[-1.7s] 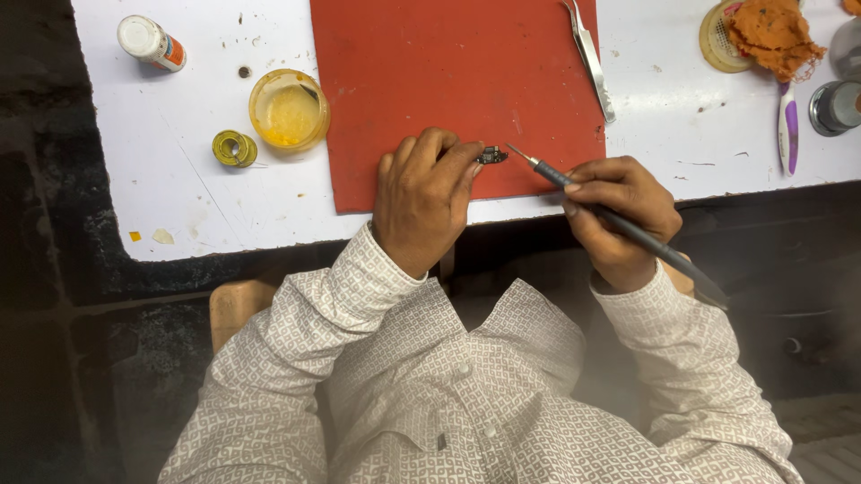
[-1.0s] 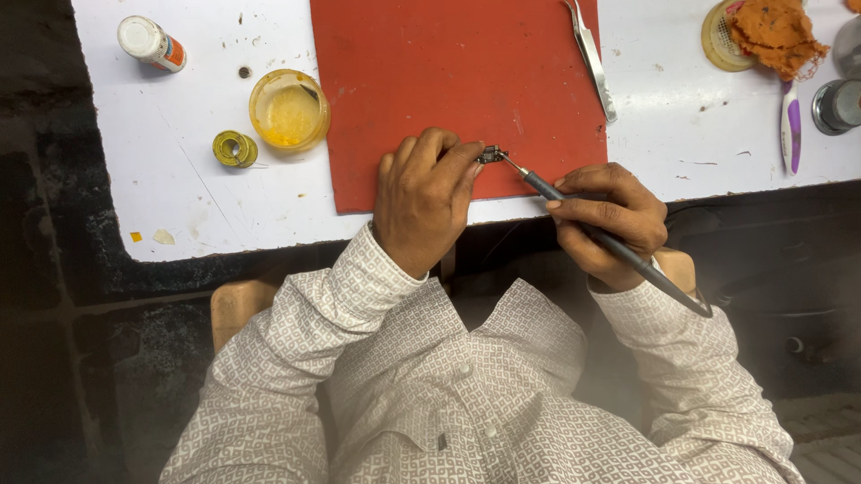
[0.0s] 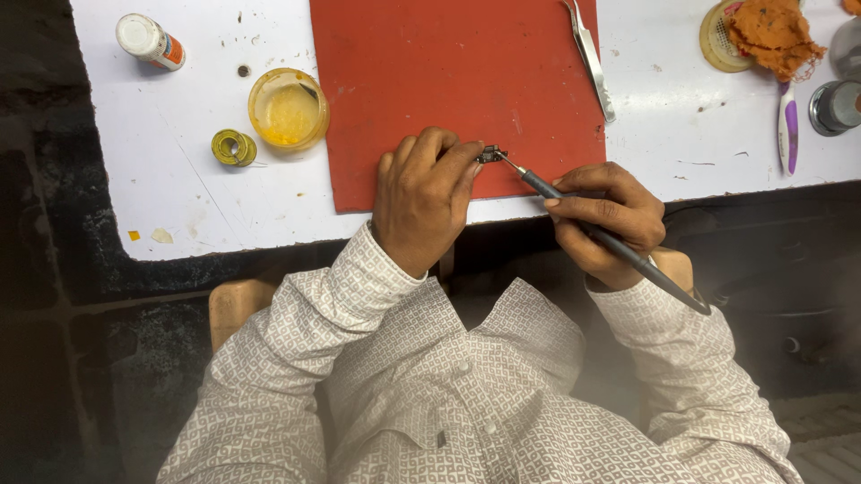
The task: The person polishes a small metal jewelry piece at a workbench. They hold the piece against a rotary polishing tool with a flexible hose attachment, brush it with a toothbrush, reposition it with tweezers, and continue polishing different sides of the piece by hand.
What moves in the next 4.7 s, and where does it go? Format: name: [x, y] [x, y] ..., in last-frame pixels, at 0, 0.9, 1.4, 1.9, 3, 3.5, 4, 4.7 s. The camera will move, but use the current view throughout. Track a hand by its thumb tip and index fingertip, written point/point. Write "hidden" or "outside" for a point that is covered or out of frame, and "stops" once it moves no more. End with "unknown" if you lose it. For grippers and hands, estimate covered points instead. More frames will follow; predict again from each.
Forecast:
dark grey soldering iron: [588, 225] [582, 230] [581, 232] [580, 237] [577, 243] [575, 250] [574, 255] [570, 342]
small metallic circuit board piece: [486, 155] [480, 160] [479, 162] [478, 167] [475, 173] [472, 181] [471, 187] [450, 279]
left hand: [477, 167]/[478, 147] [470, 172]/[472, 155] [470, 177]/[472, 157] [469, 179]/[470, 162] [464, 186]/[466, 168] [463, 194]/[465, 175] [461, 198]/[462, 180] [445, 272]/[446, 256]
right hand: [562, 209]/[556, 198] [558, 212]/[552, 204] [555, 214]/[549, 206] [555, 217]/[548, 212] [553, 223]/[545, 216] [551, 233]/[545, 224] [550, 238]/[543, 229] [537, 304]/[540, 300]

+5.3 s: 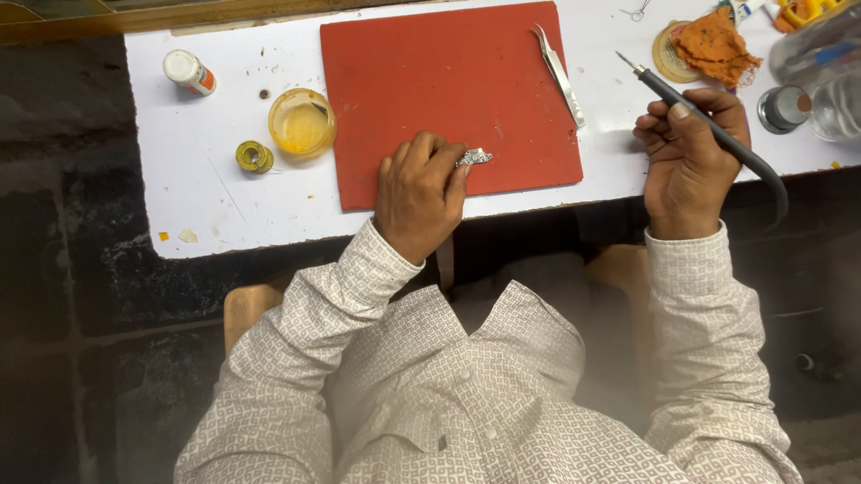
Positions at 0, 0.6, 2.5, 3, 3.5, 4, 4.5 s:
dark grey soldering iron: [697, 116] [673, 91] hidden hidden hidden hidden hidden
small metallic circuit board piece: [472, 159] [479, 179] [648, 174] [629, 144] [583, 129] [515, 133] [484, 125]
purple and white toothbrush: outside outside outside outside outside [789, 71] outside
left hand: [463, 165]/[461, 151] [471, 189]/[469, 176] [636, 183]/[645, 167] [619, 151]/[624, 137] [573, 136]/[572, 125] [506, 142]/[498, 135] [473, 133]/[466, 127]
right hand: [682, 102]/[698, 89] [709, 79]/[638, 98] outside unknown

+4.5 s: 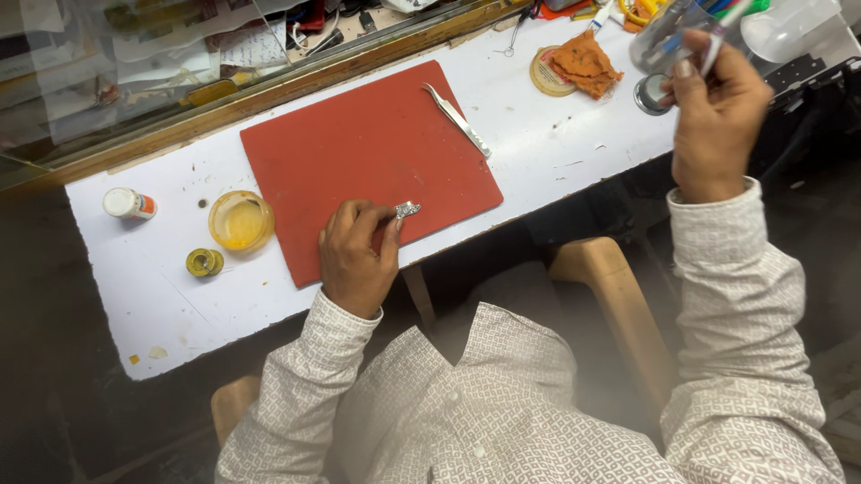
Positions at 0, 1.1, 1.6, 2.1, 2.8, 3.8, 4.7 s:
small metallic circuit board piece: [404, 211] [410, 208] [413, 187] [393, 189] [380, 186] [373, 188] [366, 189]
purple and white toothbrush: [713, 48] hidden hidden [787, 170] [485, 244] [449, 243] [453, 235]
left hand: [396, 222]/[387, 217] [400, 220]/[393, 213] [404, 200]/[398, 192] [386, 201]/[380, 193] [375, 201]/[374, 185] [361, 221]/[363, 195] [346, 216]/[348, 191]
right hand: [680, 60]/[689, 31] outside outside [764, 55]/[759, 50] [470, 257]/[458, 226] [442, 256]/[419, 219] [440, 264]/[417, 225]

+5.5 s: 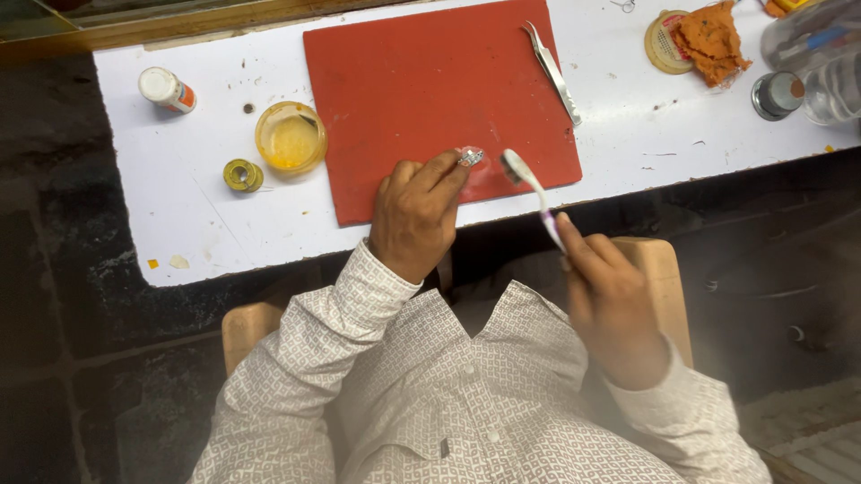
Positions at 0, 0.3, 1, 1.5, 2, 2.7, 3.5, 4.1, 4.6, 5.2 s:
small metallic circuit board piece: [467, 159] [472, 164] [470, 163] [464, 168] [462, 169] [461, 170] [467, 172] [469, 174] [473, 174] [489, 179]
purple and white toothbrush: [550, 222] [505, 199] [511, 211] [502, 198] [501, 218] [498, 212] [582, 169] [671, 54] [692, 61] [692, 61]
curved metal tweezers: [554, 74] [554, 74] [554, 74] [554, 74] [554, 74] [554, 74] [554, 74] [554, 74] [555, 73] [626, 43]
left hand: [459, 183]/[469, 162] [461, 185]/[476, 168] [455, 178]/[473, 160] [451, 185]/[467, 172] [448, 194]/[466, 181] [448, 185]/[450, 176] [449, 189]/[451, 180] [461, 196]/[459, 176] [467, 196]/[456, 176] [444, 387]/[456, 376]
right hand: [568, 264]/[556, 216] [524, 255]/[511, 207] [529, 261]/[516, 208] [516, 255]/[506, 206] [518, 273]/[507, 224] [517, 266]/[503, 217] [590, 220]/[588, 187] [677, 92]/[678, 62] [553, 91]/[573, 67] [631, 43]/[642, 33]

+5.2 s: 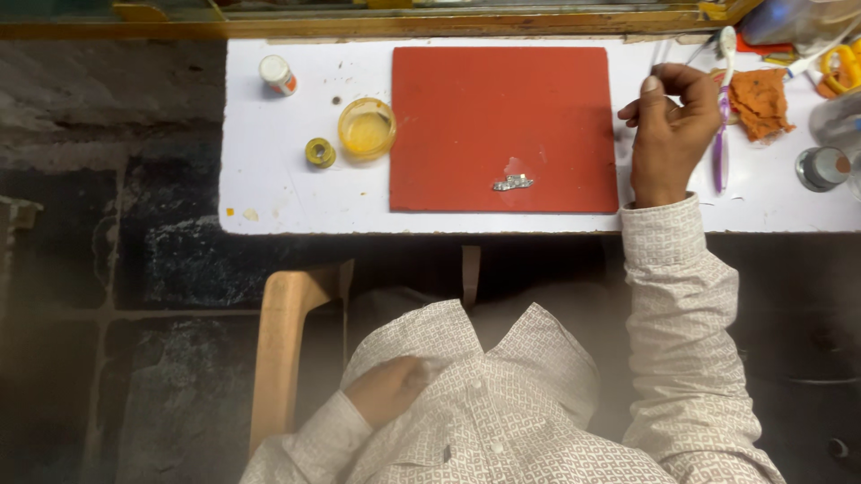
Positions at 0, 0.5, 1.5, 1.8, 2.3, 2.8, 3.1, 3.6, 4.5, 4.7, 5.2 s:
small metallic circuit board piece: [513, 183] [513, 183] [513, 183] [513, 183] [513, 183] [513, 183] [513, 183] [510, 171] [507, 161] stops
curved metal tweezers: [655, 89] [706, 162] [423, 171] [392, 140] [421, 133] [583, 190] [594, 215] [562, 197] [551, 179] stops
round jar of yellow paste: [366, 129] [366, 129] [375, 132] [379, 130] [377, 124] [346, 122] [339, 119] stops
left hand: [432, 368]/[445, 364] [416, 367]/[413, 370] [386, 163]/[318, 104] [378, 156]/[316, 102] [378, 155]/[307, 101] [370, 143]/[313, 95] [428, 159]/[414, 136] [502, 167]/[498, 159] [497, 153]/[495, 147] stops
right hand: [650, 76]/[661, 68] [724, 173]/[721, 144] [404, 165]/[404, 151] [372, 135]/[370, 121] [403, 137]/[405, 119] [575, 196]/[582, 183] [579, 215]/[585, 202] [553, 197]/[556, 177] [546, 179]/[545, 164] stops

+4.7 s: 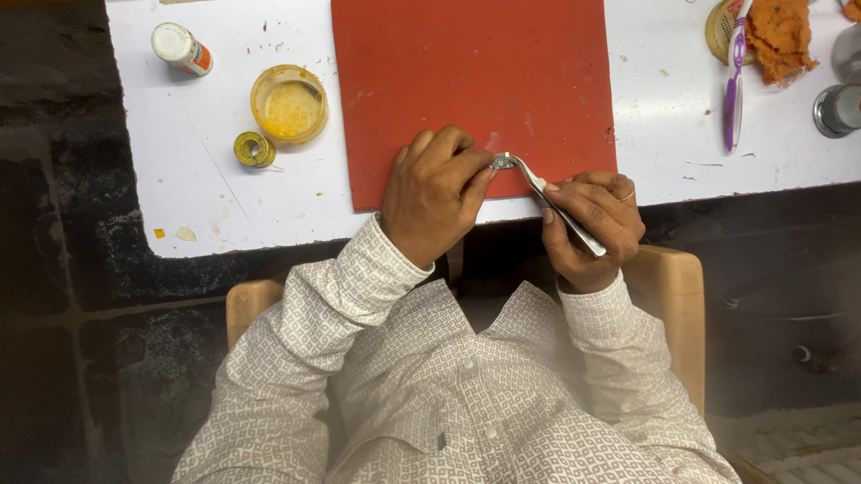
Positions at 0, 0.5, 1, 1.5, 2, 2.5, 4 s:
small metallic circuit board piece: [498, 161] [498, 163] [496, 162] [496, 163] [500, 162] [496, 176] [489, 194]
curved metal tweezers: [558, 206] [557, 205] [559, 206] [559, 206] [595, 199] [684, 185] [652, 136]
left hand: [490, 172]/[486, 164] [489, 172]/[484, 164] [487, 171]/[483, 163] [488, 171]/[482, 163] [490, 171]/[485, 165] [487, 189]/[483, 180] [480, 211]/[480, 186]
right hand: [549, 200]/[550, 187] [547, 201]/[548, 186] [548, 200]/[549, 187] [550, 202]/[549, 187] [584, 201]/[591, 179] [702, 188]/[693, 168] [639, 140]/[647, 123]

